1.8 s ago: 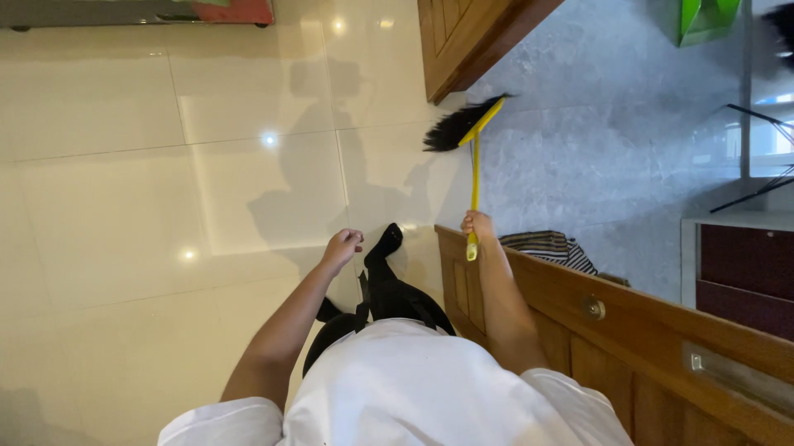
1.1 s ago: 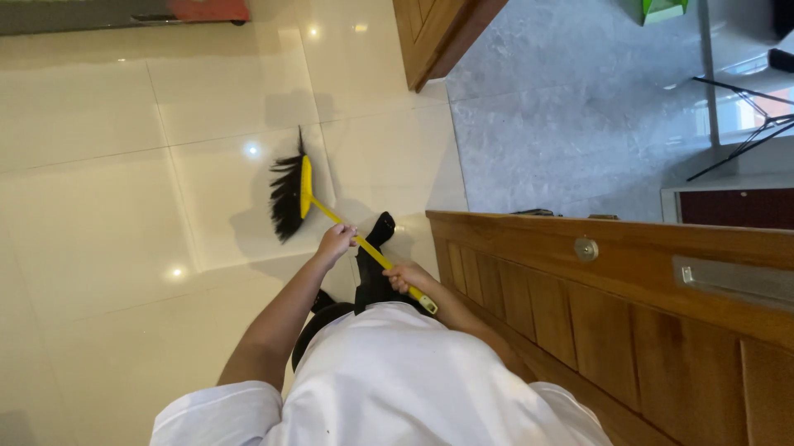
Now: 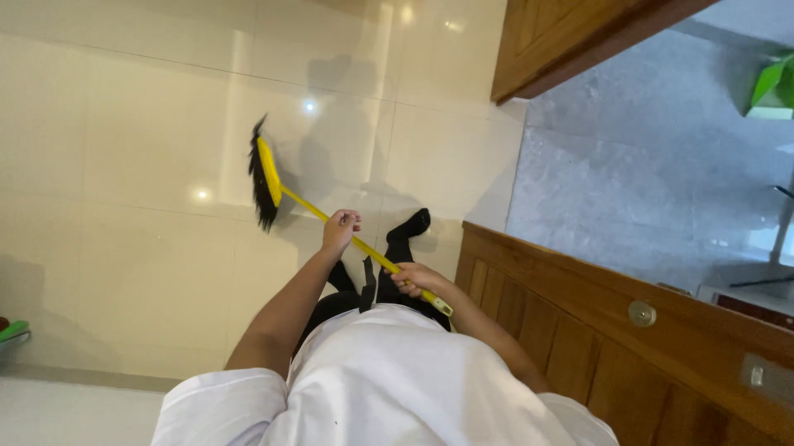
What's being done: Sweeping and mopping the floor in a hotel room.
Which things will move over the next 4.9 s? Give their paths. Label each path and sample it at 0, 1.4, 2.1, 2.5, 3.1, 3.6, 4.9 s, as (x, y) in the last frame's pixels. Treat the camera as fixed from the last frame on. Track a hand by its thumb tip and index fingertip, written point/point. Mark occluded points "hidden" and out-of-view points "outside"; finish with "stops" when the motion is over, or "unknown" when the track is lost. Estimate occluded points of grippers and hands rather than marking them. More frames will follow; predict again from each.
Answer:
yellow broom with black bristles: (313, 211) (401, 68) (409, 32) (454, 120) (516, 150) (604, 154) (673, 150)
left hand: (353, 214)/(357, 214) (390, 131)/(392, 132) (338, 52)/(340, 55) (398, 66)/(400, 70) (464, 70)/(465, 75) (475, 89)/(476, 94) (565, 110)/(562, 114)
right hand: (392, 278)/(388, 274) (444, 179)/(438, 171) (414, 104)/(415, 110) (442, 189)/(446, 199) (468, 203)/(466, 206) (520, 196)/(517, 198) (590, 180)/(588, 188)

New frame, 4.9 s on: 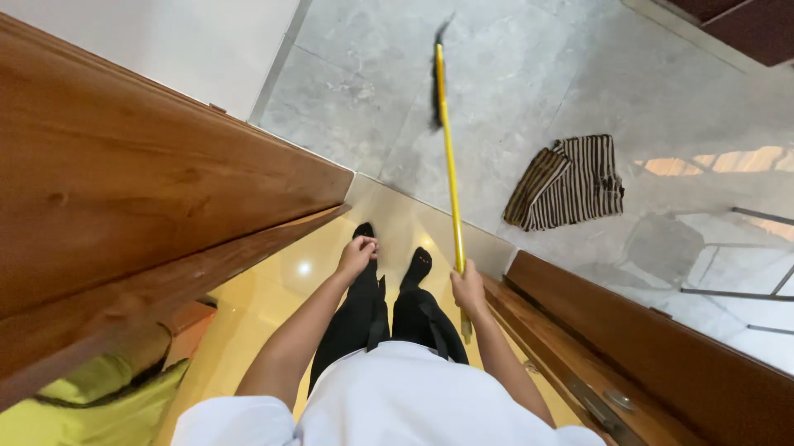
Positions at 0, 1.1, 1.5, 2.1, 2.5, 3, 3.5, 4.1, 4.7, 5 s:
yellow broom with black bristles: (449, 155) (444, 158) (509, 168) (387, 138) (482, 206) (386, 167) (522, 151) (374, 97) outside (339, 49)
left hand: (373, 242)/(377, 242) (374, 226)/(377, 227) (375, 232)/(378, 233) (381, 236)/(383, 236) (381, 236)/(383, 237) (379, 231)/(381, 233) (366, 209)/(369, 210) (364, 156)/(362, 155) (355, 147)/(354, 146) (353, 145)/(352, 145)
right hand: (451, 269)/(459, 266) (442, 282)/(444, 274) (482, 223)/(484, 222) (418, 244)/(419, 240) (456, 284)/(464, 282) (402, 260)/(403, 255) (485, 228)/(487, 229) (429, 172)/(430, 169) (408, 68)/(412, 70) (386, 127)/(386, 117)

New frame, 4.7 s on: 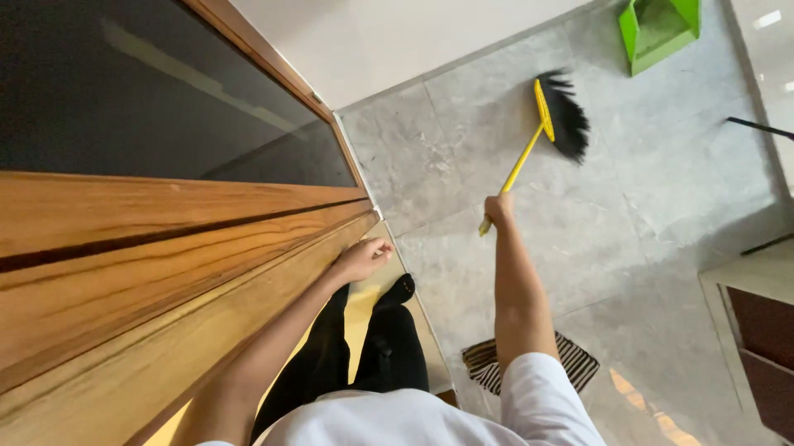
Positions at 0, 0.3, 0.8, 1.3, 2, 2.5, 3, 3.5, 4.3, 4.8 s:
yellow broom with black bristles: (531, 145) (450, 141) (400, 194) (424, 254) (409, 258) (397, 205) (388, 189) (496, 152) (393, 189) (492, 184)
left hand: (388, 255)/(389, 249) (389, 252)/(389, 247) (387, 253)/(389, 249) (378, 286)/(379, 283) (368, 299)/(369, 295) (364, 300)/(364, 295) (364, 301)/(363, 296) (357, 300)/(354, 298) stops
right hand: (489, 202)/(490, 206) (432, 228)/(439, 220) (420, 300)/(427, 289) (424, 321)/(425, 314) (420, 340)/(418, 333) (401, 313)/(400, 303) (402, 284)/(399, 276) (462, 242)/(453, 245) (405, 262)/(403, 275) (470, 293)/(471, 301)

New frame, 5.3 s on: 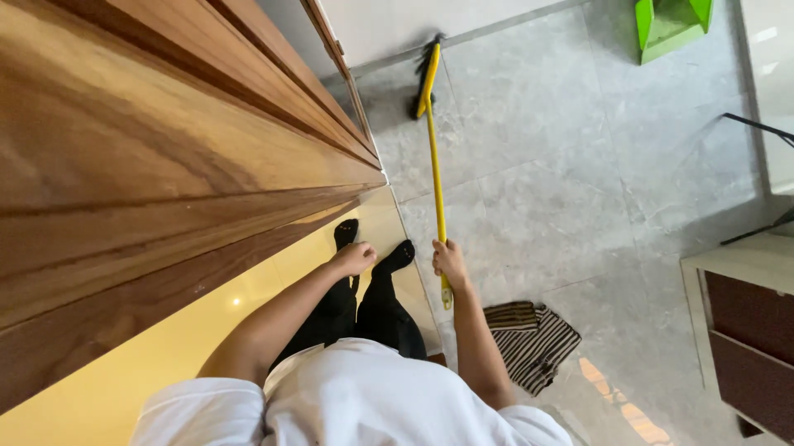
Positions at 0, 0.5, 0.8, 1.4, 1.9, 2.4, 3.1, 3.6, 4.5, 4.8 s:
yellow broom with black bristles: (434, 149) (473, 174) (432, 160) (494, 206) (446, 181) (419, 166) (437, 152) (542, 274) (443, 169) (468, 206)
right hand: (434, 241)/(437, 246) (448, 250)/(451, 255) (441, 267)/(442, 272) (463, 266)/(463, 273) (435, 288)/(439, 292) (423, 262)/(427, 269) (437, 273)/(436, 281) (487, 318)/(484, 323) (423, 288)/(425, 290) (440, 276)/(441, 279)

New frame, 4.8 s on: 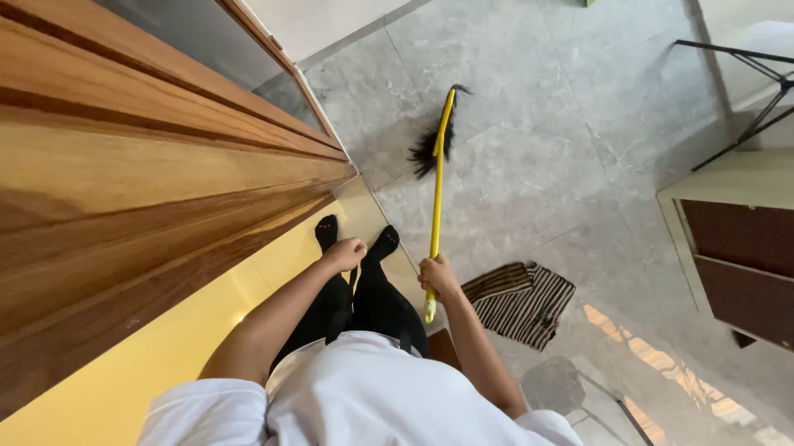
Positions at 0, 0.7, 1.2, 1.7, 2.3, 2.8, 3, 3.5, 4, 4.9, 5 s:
yellow broom with black bristles: (438, 183) (519, 213) (426, 228) (442, 158) (398, 217) (390, 236) (366, 269) (317, 316) (293, 383) outside outside
left hand: (365, 249)/(365, 247) (385, 254)/(384, 251) (373, 266)/(372, 263) (348, 273)/(347, 269) (302, 311)/(305, 307) (295, 346)/(301, 343) (284, 370)/(290, 364) (244, 428)/(256, 432) outside outside outside
right hand: (424, 259)/(426, 261) (471, 290)/(474, 292) (400, 291)/(402, 292) (399, 271)/(402, 273) (359, 305)/(360, 308) (319, 353)/(323, 365) (295, 395)/(301, 405) outside outside outside outside

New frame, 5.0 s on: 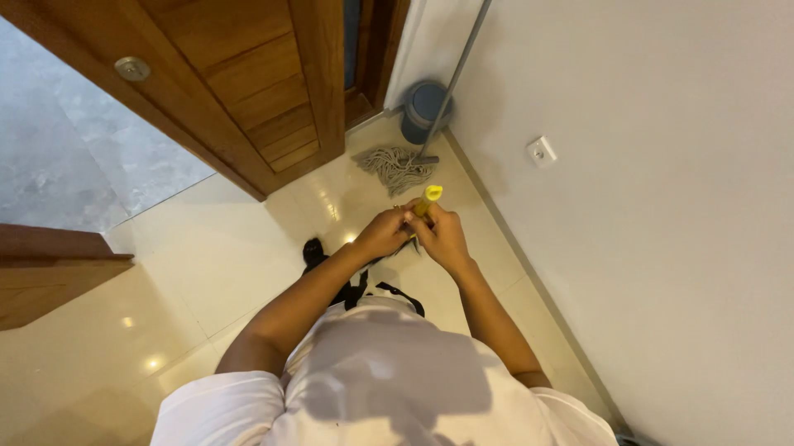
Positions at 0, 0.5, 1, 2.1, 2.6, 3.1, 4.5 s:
yellow broom with black bristles: (423, 206) (404, 174) (385, 159) (414, 123) (410, 111) (410, 111) hidden
string mop with grey handle: (449, 92) (449, 92) (472, 94) (467, 246) (468, 371) outside outside
left hand: (416, 228)/(425, 206) (415, 106)/(416, 112) (422, 60)/(418, 61) (470, 31)/(460, 20) (482, 225)/(479, 230) (498, 358)/(493, 361) outside
right hand: (407, 216)/(409, 206) (487, 34)/(496, 25) outside (568, 141)/(562, 150) (631, 399)/(616, 400) outside outside

